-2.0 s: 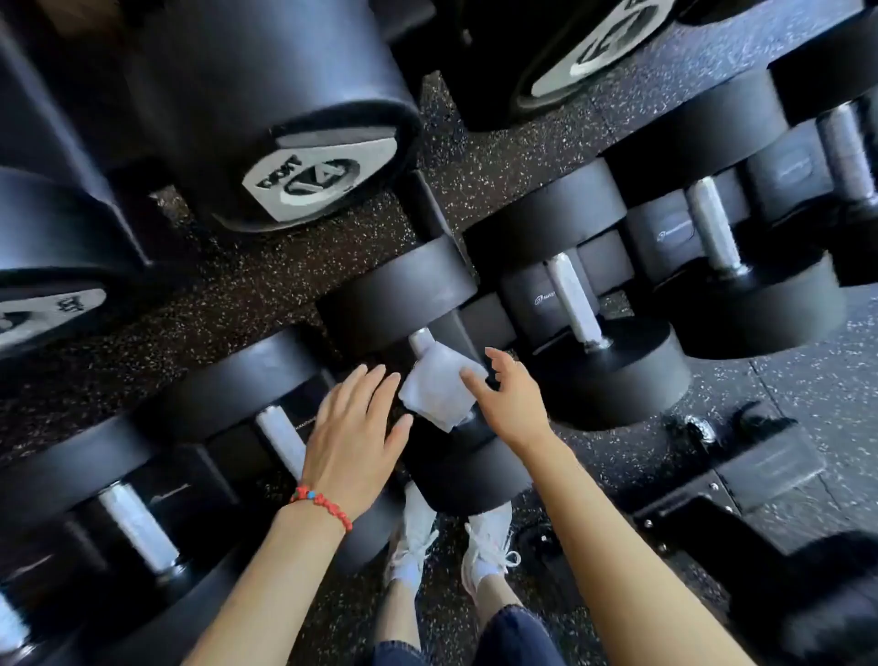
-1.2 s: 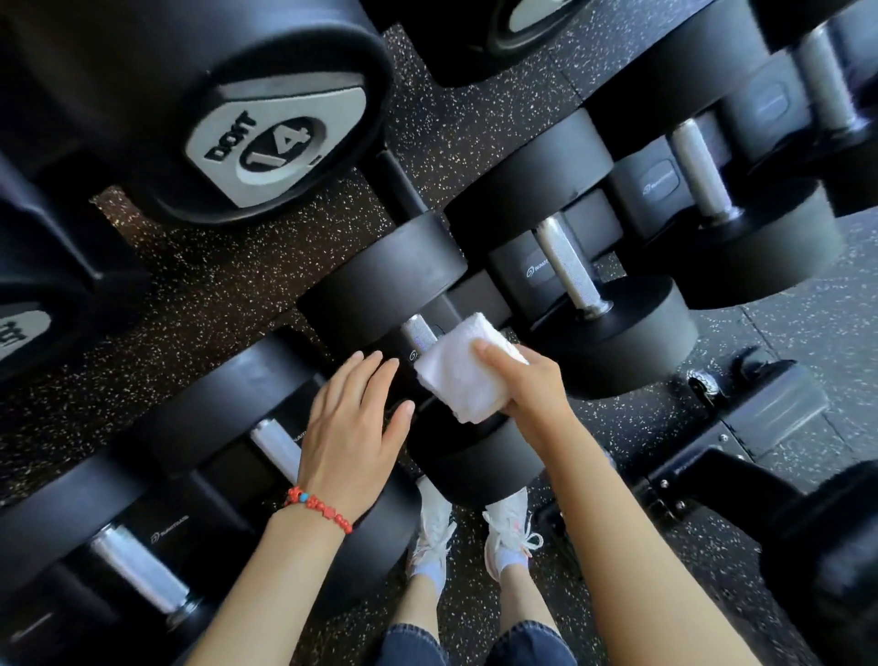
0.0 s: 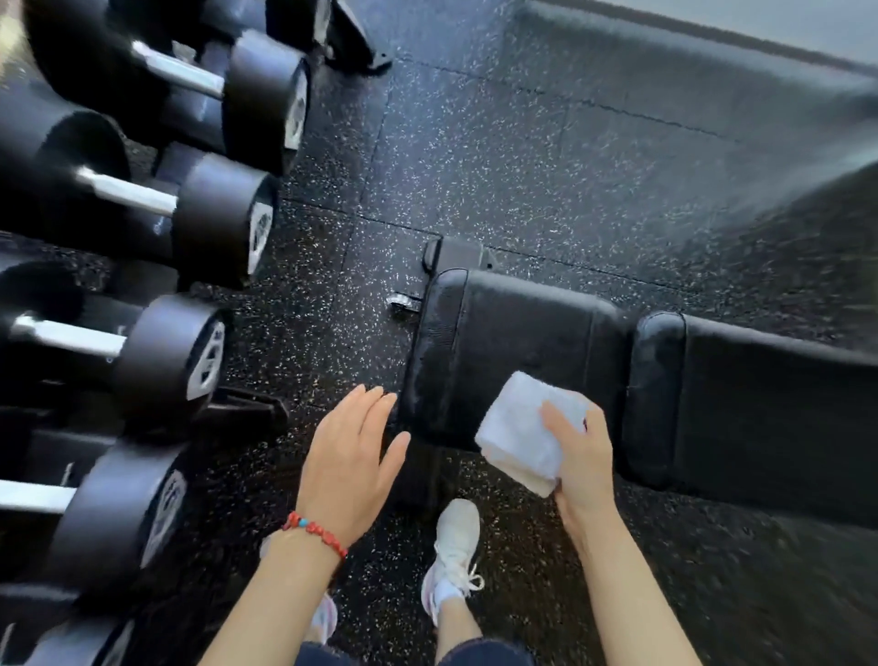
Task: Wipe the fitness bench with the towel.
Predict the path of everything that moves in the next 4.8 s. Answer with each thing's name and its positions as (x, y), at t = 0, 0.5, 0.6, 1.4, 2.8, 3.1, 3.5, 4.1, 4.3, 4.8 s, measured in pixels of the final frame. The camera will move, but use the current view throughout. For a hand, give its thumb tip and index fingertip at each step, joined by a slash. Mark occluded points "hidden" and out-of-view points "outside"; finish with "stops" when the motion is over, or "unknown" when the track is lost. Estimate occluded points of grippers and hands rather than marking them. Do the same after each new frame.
white folded towel: (532, 431) (527, 410) (521, 409) (482, 395) (493, 399) (572, 424) (606, 353) (612, 367) (610, 383) (667, 395)
left hand: (409, 423)/(386, 405) (440, 378)/(435, 345) (437, 369)/(435, 336) (431, 357)/(436, 323) (461, 348)/(460, 311) (477, 354)/(474, 315) (500, 365)/(501, 327) (538, 386)/(536, 345) (538, 387)/(534, 346) (575, 397)/(568, 356)
right hand: (543, 404)/(551, 392) (523, 389)/(548, 376) (514, 387)/(550, 380) (472, 368)/(504, 368) (483, 378)/(512, 372) (570, 401)/(597, 406) (601, 325)/(630, 328) (599, 344)/(623, 342) (601, 360)/(618, 359) (656, 368)/(682, 363)

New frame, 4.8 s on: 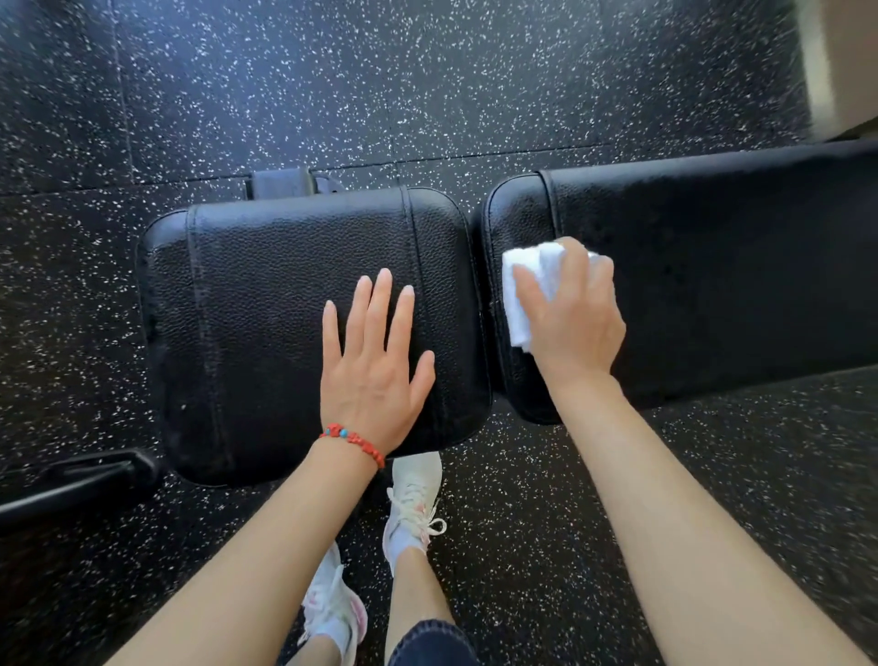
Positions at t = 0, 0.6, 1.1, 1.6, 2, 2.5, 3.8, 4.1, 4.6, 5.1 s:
white folded towel: (547, 295) (556, 309) (624, 327) (613, 237) (637, 294) (686, 352) (796, 349) (787, 219) (849, 176) outside
left hand: (421, 345)/(397, 289) (422, 344)/(398, 288) (518, 320)/(495, 270) (537, 318)/(514, 265) (547, 310)/(518, 260) (590, 307)/(567, 255) (693, 277)/(665, 230) (711, 277)/(685, 230) (708, 278)/(681, 230) (764, 268)/(741, 221)
right hand: (520, 263)/(558, 242) (530, 279)/(569, 258) (603, 304)/(628, 277) (596, 211)/(624, 200) (619, 263)/(646, 252) (671, 324)/(690, 313) (778, 321)/(789, 312) (784, 187)/(795, 186) (846, 144)/(864, 138) outside

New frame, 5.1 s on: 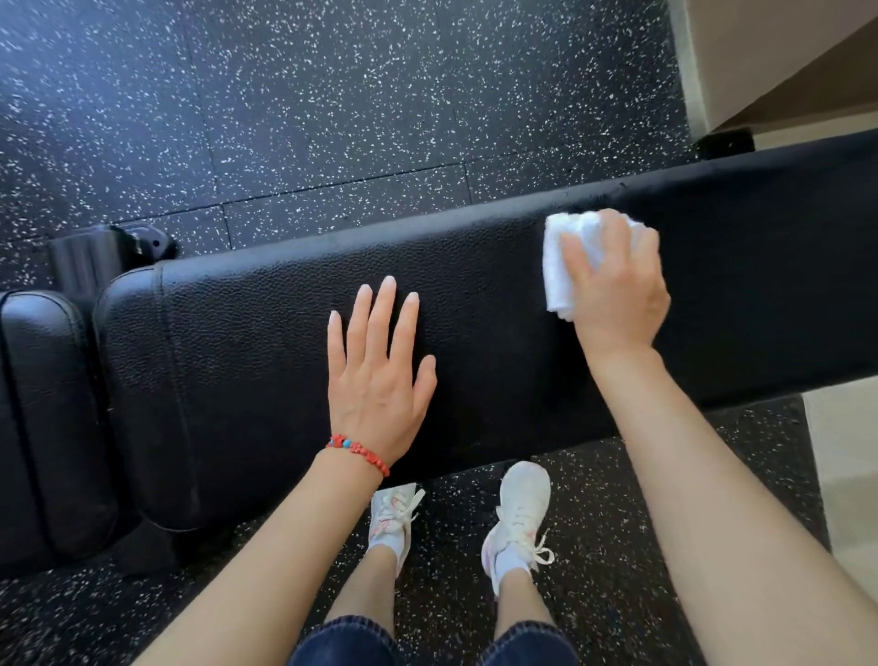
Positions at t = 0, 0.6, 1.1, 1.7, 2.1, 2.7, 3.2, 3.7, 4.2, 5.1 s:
white folded towel: (589, 265) (634, 322) (691, 357) (665, 282) (630, 238) (684, 243) (703, 290) (763, 320) (849, 305) outside
left hand: (422, 349)/(404, 295) (450, 348)/(424, 298) (509, 355)/(488, 304) (564, 326)/(536, 279) (561, 326)/(535, 279) (603, 280)/(580, 230) (629, 287)/(604, 238) (660, 296)/(633, 247) (712, 295)/(686, 247) (789, 261)/(758, 215)
right hand: (562, 237)/(597, 223) (612, 297)/(635, 287) (674, 329)/(694, 322) (647, 258)/(672, 244) (616, 210)/(631, 209) (669, 213)/(687, 207) (692, 261)/(702, 251) (756, 292)/(759, 281) (832, 277)/(841, 272) outside

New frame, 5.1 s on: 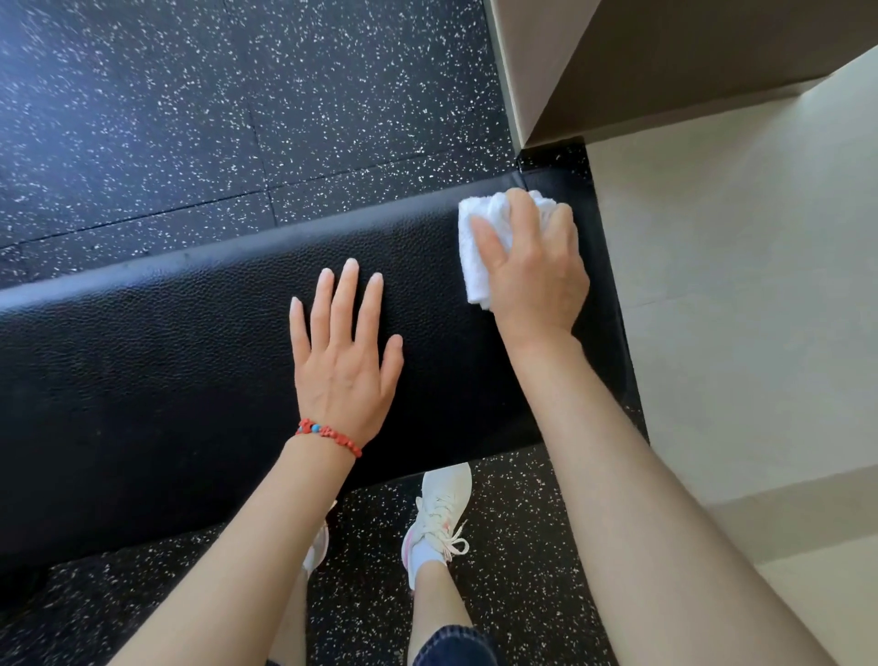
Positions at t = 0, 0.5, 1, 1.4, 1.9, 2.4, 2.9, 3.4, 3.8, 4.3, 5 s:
white folded towel: (503, 249) (561, 218) (595, 365) (584, 495) outside hidden hidden hidden hidden hidden outside
left hand: (390, 330)/(367, 277) (441, 343)/(426, 284) (443, 345)/(426, 289) (448, 409)/(454, 349) outside unknown
right hand: (482, 219)/(510, 212) (542, 182)/(574, 171) (573, 337)/(608, 327) (590, 455)/(612, 459) outside unknown

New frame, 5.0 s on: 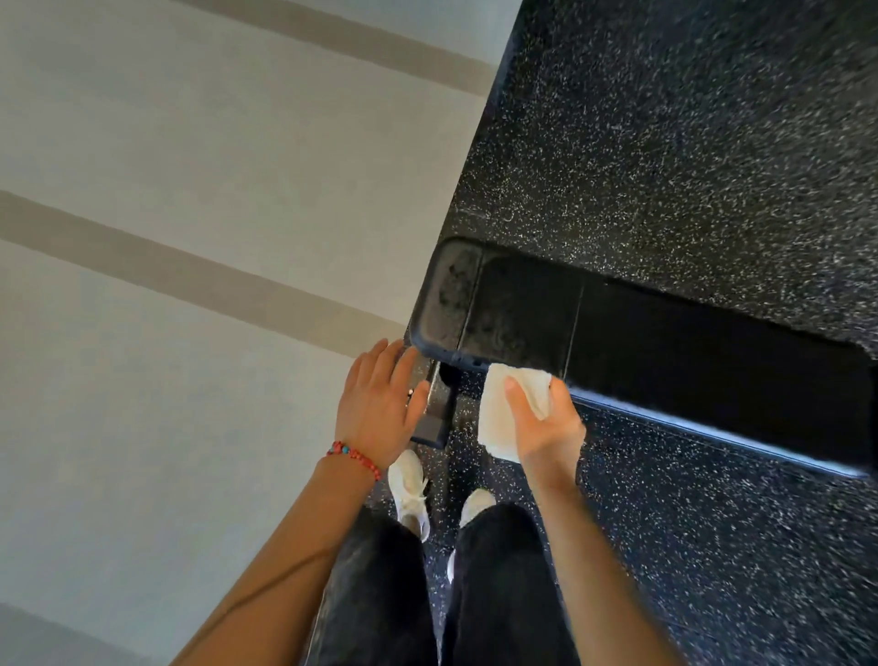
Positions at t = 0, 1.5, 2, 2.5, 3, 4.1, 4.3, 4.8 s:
white folded towel: (516, 412) (465, 314) (465, 317) (511, 269) (520, 291) (559, 335) (565, 289) (631, 302)
left hand: (422, 379)/(408, 362) (436, 327)/(426, 307) (435, 329)/(425, 308) (464, 313)/(456, 291) (479, 316)/(471, 293) (514, 335)/(507, 310) (515, 336)/(509, 311) (562, 328)/(552, 305)
right hand: (512, 377)/(525, 395) (451, 302)/(464, 299) (450, 307)/(463, 301) (500, 255)/(515, 246) (508, 277)/(520, 273) (552, 317)/(563, 318) (560, 270)/(574, 266) (627, 284)/(639, 281)

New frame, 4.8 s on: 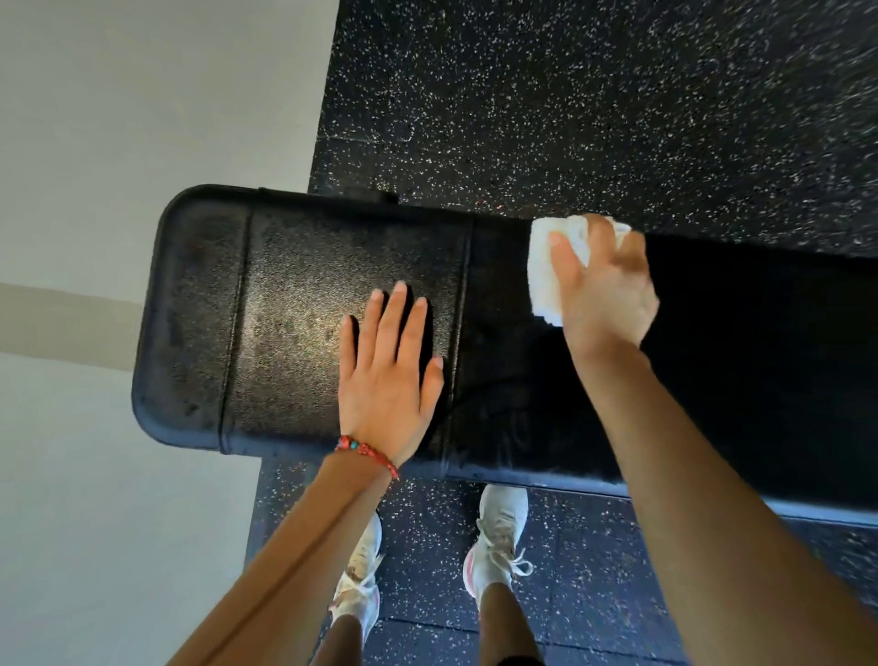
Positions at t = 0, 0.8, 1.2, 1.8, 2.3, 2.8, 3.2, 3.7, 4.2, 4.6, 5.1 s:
white folded towel: (572, 269) (527, 339) (579, 363) (515, 444) (652, 453) (630, 411) (648, 303) (777, 309) (804, 285) (831, 290) (862, 299)
left hand: (431, 350)/(414, 302) (434, 366)/(413, 319) (432, 373)/(415, 324) (430, 403)/(417, 351) (529, 403)/(513, 352) (540, 400)/(515, 350) (563, 378)/(540, 329) (643, 350)/(612, 302) (637, 349)/(612, 298) (632, 349)/(611, 297) (781, 357)/(760, 307)
right hand: (556, 234)/(585, 220) (509, 309)/(532, 302) (558, 335)/(594, 333) (501, 413)/(528, 402) (636, 415)/(660, 409) (616, 377)/(630, 369) (635, 277)/(654, 272) (778, 271)/(801, 262) (789, 251)/(811, 249) (833, 255)/(833, 257) (868, 265)/(866, 265)

